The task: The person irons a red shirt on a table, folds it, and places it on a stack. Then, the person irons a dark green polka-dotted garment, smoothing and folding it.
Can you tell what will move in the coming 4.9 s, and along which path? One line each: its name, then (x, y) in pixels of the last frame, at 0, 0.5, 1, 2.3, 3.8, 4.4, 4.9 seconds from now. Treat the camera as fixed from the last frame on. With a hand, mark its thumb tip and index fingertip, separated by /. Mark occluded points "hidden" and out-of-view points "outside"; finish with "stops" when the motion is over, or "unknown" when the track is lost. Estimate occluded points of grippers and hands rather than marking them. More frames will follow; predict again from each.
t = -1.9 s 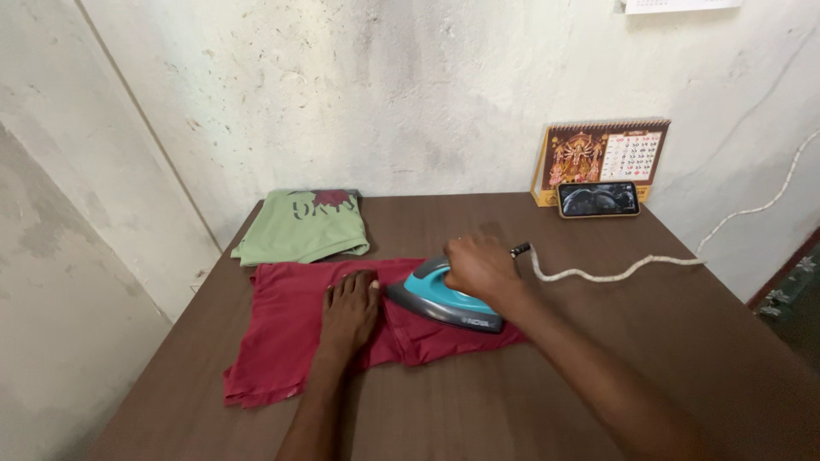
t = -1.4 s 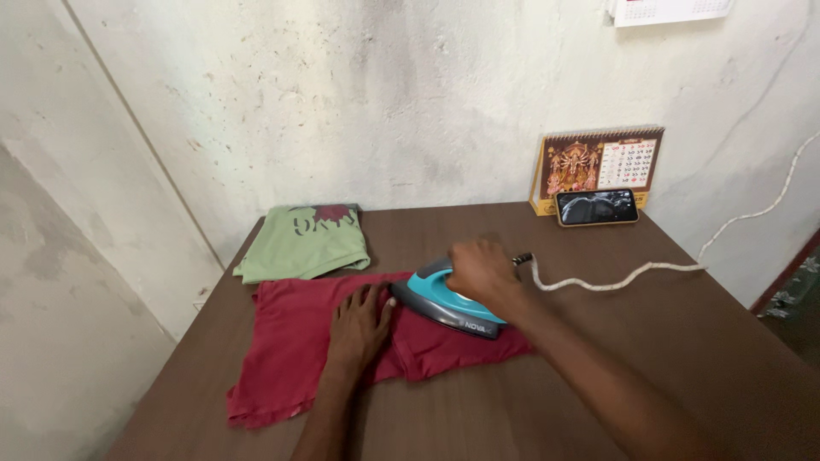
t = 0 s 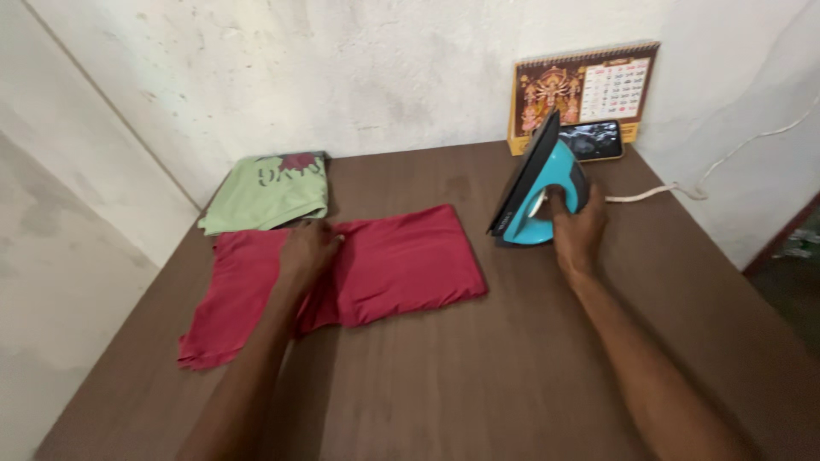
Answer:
red shirt: (336, 279) (336, 279) (332, 279) (284, 288) (267, 288) (270, 293) (371, 283)
left hand: (342, 239)/(327, 229) (429, 233)/(417, 224) (471, 238)/(440, 232) (225, 261)/(204, 238) (276, 266)/(272, 257) (316, 272)/(310, 244) (422, 280)/(422, 249)
right hand: (551, 188)/(568, 184) (527, 211)/(529, 193) (495, 225)/(501, 218) (448, 262)/(457, 260) (440, 265)/(450, 267) (492, 228)/(492, 221) (549, 198)/(596, 163)

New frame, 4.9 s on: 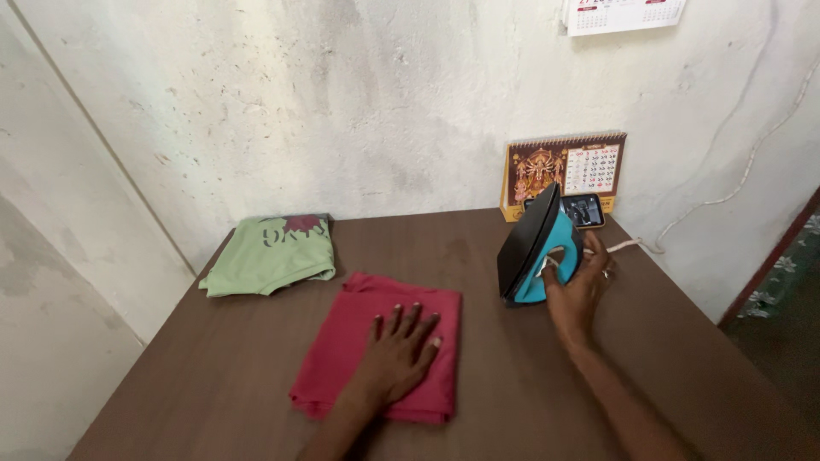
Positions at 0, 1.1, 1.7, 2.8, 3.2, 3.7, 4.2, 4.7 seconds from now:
teal and grey electric iron: (539, 251) (417, 326) (418, 346) (416, 344) (404, 323) (445, 342) (518, 282) (528, 268)
red shirt: (382, 348) (405, 354) stops
left hand: (436, 344)/(433, 313) (332, 321)/(327, 305) (329, 319)/(328, 309) (333, 317)/(335, 313) (336, 316)/(336, 311) (338, 317)/(336, 312) (373, 332)/(376, 314) (382, 334)/(385, 323)
right hand: (549, 265)/(589, 235) (412, 297)/(406, 277) (422, 319)/(411, 300) (418, 309)/(422, 298) (410, 297)/(416, 285) (446, 313)/(440, 294) (538, 263)/(542, 252) (546, 260)/(545, 255)

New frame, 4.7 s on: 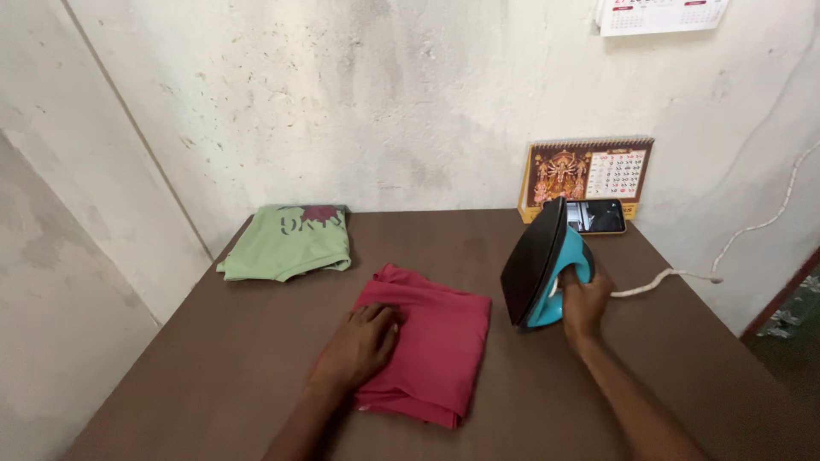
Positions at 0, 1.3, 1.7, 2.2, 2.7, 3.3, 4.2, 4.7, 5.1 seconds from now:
teal and grey electric iron: (546, 269) (526, 264) stops
red shirt: (423, 346) (404, 319) (403, 304) (352, 248) (283, 245) stops
dark green polka-dotted shorts: hidden hidden hidden hidden hidden hidden (389, 338) (394, 318) (392, 324)
left hand: (394, 327)/(398, 316) (392, 351)/(411, 314) (364, 321)/(372, 277) (319, 218)/(299, 189) (346, 249)/(344, 217) (419, 397)/(415, 377) (346, 210)/(350, 206) (371, 318)/(358, 287) (331, 301)/(320, 280)
right hand: (564, 262)/(563, 257) (539, 272)/(564, 252) (544, 273)/(551, 257) (467, 321)/(465, 312) (460, 319)/(460, 308) (457, 323)/(458, 312) (477, 309)/(468, 304) (481, 317)/(467, 302) (435, 361)/(431, 348)

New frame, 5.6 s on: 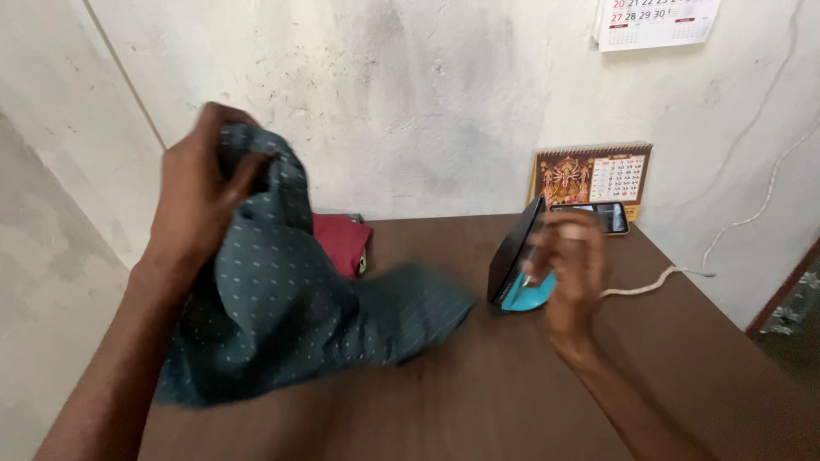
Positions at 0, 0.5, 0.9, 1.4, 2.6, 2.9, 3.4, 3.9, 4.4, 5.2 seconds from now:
teal and grey electric iron: (520, 261) (520, 261) (520, 261) (520, 261) (520, 261) (528, 262) (541, 259) (519, 305) (483, 335) (458, 345)
dark green polka-dotted shorts: (284, 297) (323, 286) (286, 271) (267, 201) (379, 347) (379, 347) (379, 343) (404, 341) (397, 343) (397, 343)
left hand: (262, 151)/(247, 124) (253, 135)/(257, 115) (130, 143)/(102, 146) (68, 133)/(62, 124) (353, 338)/(345, 307) (435, 323)/(431, 292) (469, 325)/(459, 295) (474, 292)/(474, 269) (362, 317)/(342, 298) (364, 328)/(358, 329)
right hand: (565, 228)/(544, 219) (386, 301)/(376, 275) (433, 250)/(436, 244) (457, 152)/(444, 120) (523, 307)/(517, 295) (545, 276)/(567, 242) (549, 257)/(557, 252) (536, 293)/(537, 278) (495, 310)/(489, 304) (475, 318)/(470, 309)

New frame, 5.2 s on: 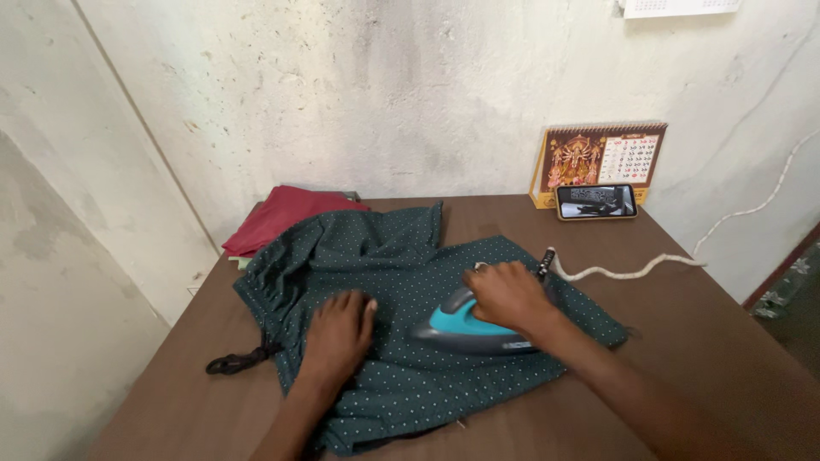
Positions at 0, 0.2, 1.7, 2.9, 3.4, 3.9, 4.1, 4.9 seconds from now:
teal and grey electric iron: (477, 325) (453, 306) (375, 339) (404, 338) (416, 329) (510, 372) (514, 372) (473, 313)
left hand: (370, 306)/(362, 306) (367, 328)/(365, 306) (328, 321)/(322, 302) (323, 321)/(313, 301) (335, 334)/(325, 306) (339, 329)/(335, 300) (368, 331)/(356, 309) (371, 337)/(357, 309)
right hand: (486, 296)/(480, 287) (463, 278)/(463, 273) (428, 291)/(431, 285) (422, 295)/(421, 291) (425, 292)/(425, 284) (502, 317)/(500, 310) (503, 315)/(500, 307) (468, 275)/(468, 271)

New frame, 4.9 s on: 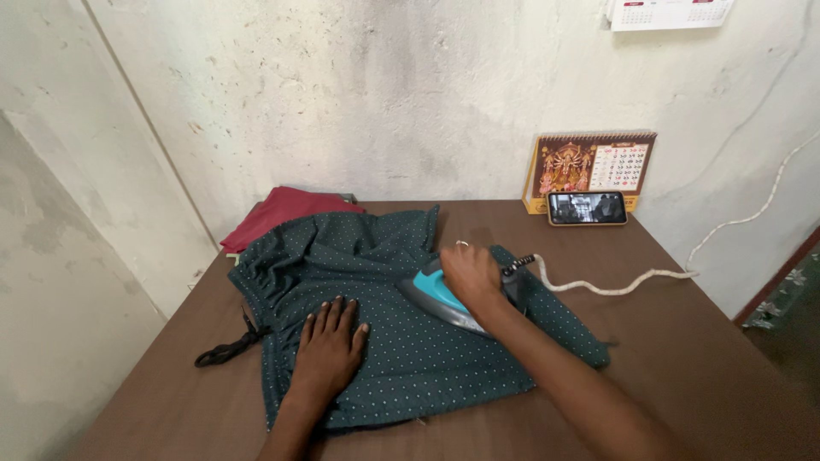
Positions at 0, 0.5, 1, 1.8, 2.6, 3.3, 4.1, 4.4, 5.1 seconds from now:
teal and grey electric iron: (450, 296) (465, 349) (452, 316) (498, 336) (498, 343) (455, 298) (476, 344) (469, 339) (465, 299)
left hand: (361, 329)/(349, 302) (362, 331)/(349, 304) (363, 331)/(349, 304) (357, 333)/(344, 304) (355, 319)/(340, 299) (355, 300)/(345, 294) (350, 294)/(344, 294) (352, 295)/(345, 296) (362, 306)/(355, 290)
right hand: (456, 271)/(456, 268) (477, 319)/(468, 307) (458, 288)/(461, 280) (500, 312)/(495, 296) (503, 317)/(495, 301) (463, 272)/(464, 269) (488, 312)/(485, 305) (478, 311)/(482, 304) (474, 275)/(477, 271)

